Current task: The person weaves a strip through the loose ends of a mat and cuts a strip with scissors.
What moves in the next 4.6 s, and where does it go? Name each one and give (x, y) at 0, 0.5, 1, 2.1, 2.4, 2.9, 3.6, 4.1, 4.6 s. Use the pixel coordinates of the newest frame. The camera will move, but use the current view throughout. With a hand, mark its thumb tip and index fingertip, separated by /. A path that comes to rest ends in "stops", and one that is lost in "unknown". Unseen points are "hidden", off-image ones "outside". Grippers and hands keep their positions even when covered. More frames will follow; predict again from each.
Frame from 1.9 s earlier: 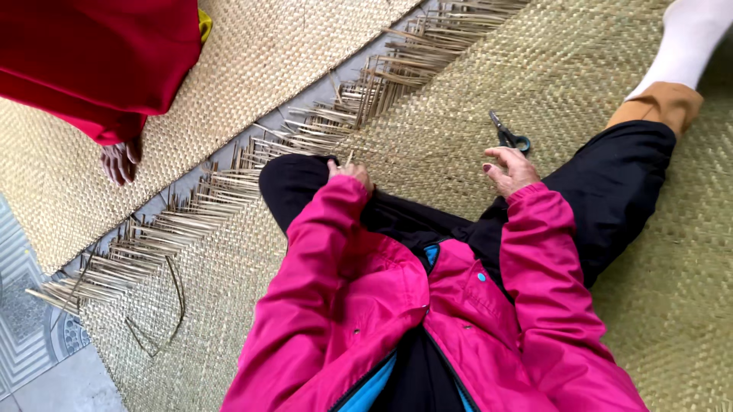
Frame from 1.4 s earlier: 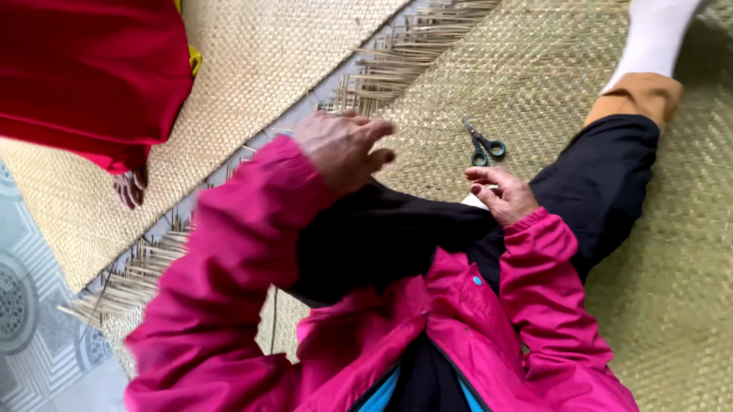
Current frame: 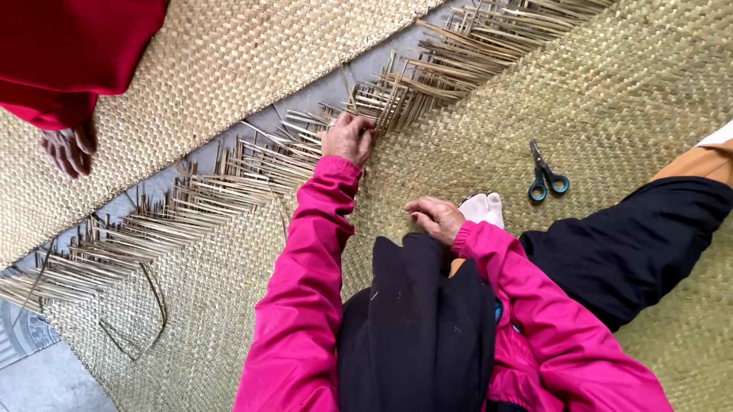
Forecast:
left hand: (372, 135)/(370, 128) (349, 146)/(343, 142) (369, 148)/(361, 146) (369, 145)/(372, 143) (376, 145)/(372, 149) (362, 142)/(366, 138) (363, 139)/(363, 137) (367, 139)/(366, 135) (356, 140)/(362, 135)
right hand: (412, 215)/(405, 209) (416, 206)/(408, 203) (416, 205)/(409, 201) (419, 196)/(410, 195) (417, 196)/(408, 194) (394, 161)/(385, 153) (387, 144)/(377, 134) (381, 149)/(372, 143) (379, 143)/(381, 144)

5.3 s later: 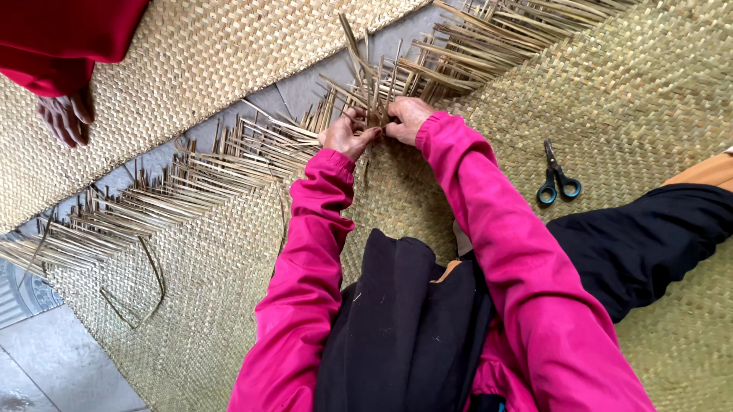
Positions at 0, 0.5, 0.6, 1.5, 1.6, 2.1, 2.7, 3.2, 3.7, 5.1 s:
dried reed strip ends: (362, 66) (424, 98) (432, 97) (410, 79) (418, 82) (426, 93) (430, 87) (428, 85) (430, 84) (433, 96)
left hand: (380, 130)/(371, 113) (361, 120)/(361, 104) (359, 118)/(360, 104) (354, 129)/(352, 123) (356, 129)/(354, 124) (351, 128)/(356, 128) (356, 119)/(353, 118) (369, 129)/(365, 125) (367, 118)/(366, 117) (364, 124)/(363, 113)
right hand: (387, 129)/(395, 126) (393, 127)/(394, 122) (398, 120)/(400, 117) (384, 105)/(383, 105) (388, 101)/(386, 104) (390, 107)/(388, 109) (393, 104)/(393, 104) (387, 103)/(386, 101) (392, 101)/(391, 102) (388, 111)/(385, 105)

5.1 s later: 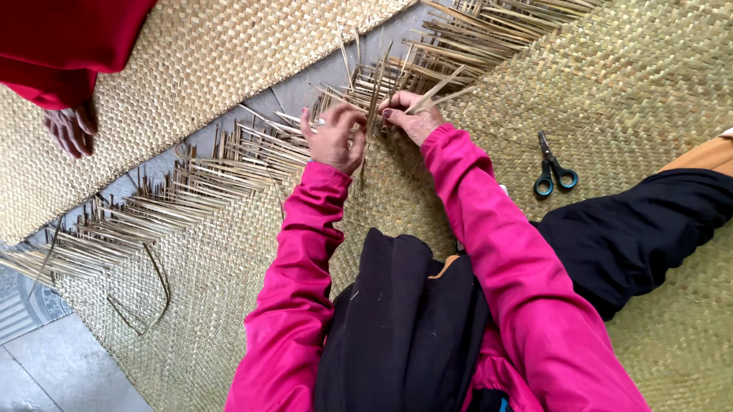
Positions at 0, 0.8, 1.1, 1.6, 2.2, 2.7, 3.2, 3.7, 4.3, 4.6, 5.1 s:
dried reed strip ends: (426, 96) (423, 101) (437, 99) (424, 88) (421, 86) (414, 92) (395, 83) (409, 69) (418, 71) (418, 87) (415, 82)
left hand: (359, 126)/(358, 116) (374, 133)/(379, 123) (351, 140)/(357, 125) (366, 132)/(362, 123) (357, 135)/(366, 116) (368, 130)/(363, 126) (358, 134)/(359, 127) (355, 118)/(358, 117) (340, 129)/(349, 110) (360, 104)/(361, 104) (350, 123)/(338, 105)
right hand: (382, 112)/(379, 106) (380, 114)/(377, 108) (400, 98)/(394, 98) (378, 104)/(373, 102) (388, 92)/(379, 87) (382, 128)/(380, 123) (381, 120)/(377, 113) (389, 102)/(387, 98) (398, 98)/(397, 95) (389, 120)/(386, 118) (383, 108)/(383, 104)

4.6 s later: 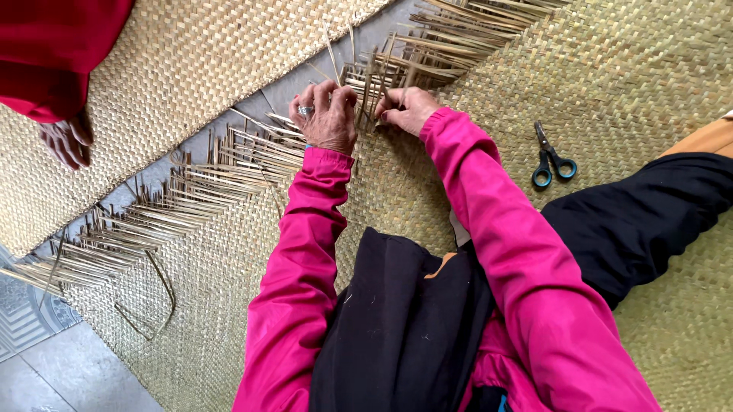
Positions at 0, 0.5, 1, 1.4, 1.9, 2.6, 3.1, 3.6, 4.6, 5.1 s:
dried reed strip ends: (408, 80) (405, 75) (411, 77) (416, 77) (420, 87) (418, 87) (424, 93) (423, 97) (403, 71) (396, 69)
left hand: (349, 100)/(350, 101) (342, 120)/(328, 103) (359, 128)/(354, 128) (362, 130)/(357, 128) (370, 131)/(366, 127) (352, 137)/(353, 122) (354, 126)/(351, 125) (354, 135)/(351, 116) (360, 134)/(358, 120) (366, 126)/(360, 124)
right hand: (380, 115)/(377, 113) (373, 104)/(374, 100) (389, 85)/(382, 95) (391, 85)/(384, 96) (382, 97)/(376, 102) (377, 107)/(372, 104) (377, 110)/(376, 108) (378, 106)/(380, 115) (380, 103)/(376, 104) (382, 114)/(377, 108)

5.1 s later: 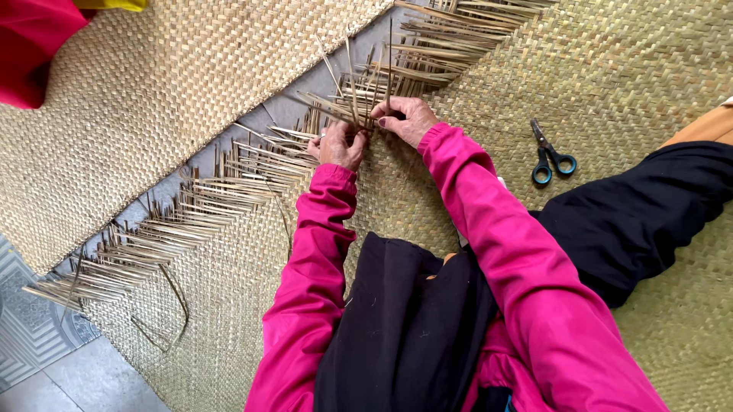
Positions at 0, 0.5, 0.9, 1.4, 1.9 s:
dried reed strip ends: (388, 78) (400, 71) (410, 70) (409, 72) (394, 90)
left hand: (363, 134)/(358, 133) (372, 153)/(378, 133) (361, 136)/(355, 119) (369, 138)/(370, 131) (358, 137)/(348, 112)
right hand: (377, 122)/(372, 116) (379, 109)/(376, 112) (387, 98)/(382, 102) (387, 98)/(383, 96) (414, 98)/(402, 100)

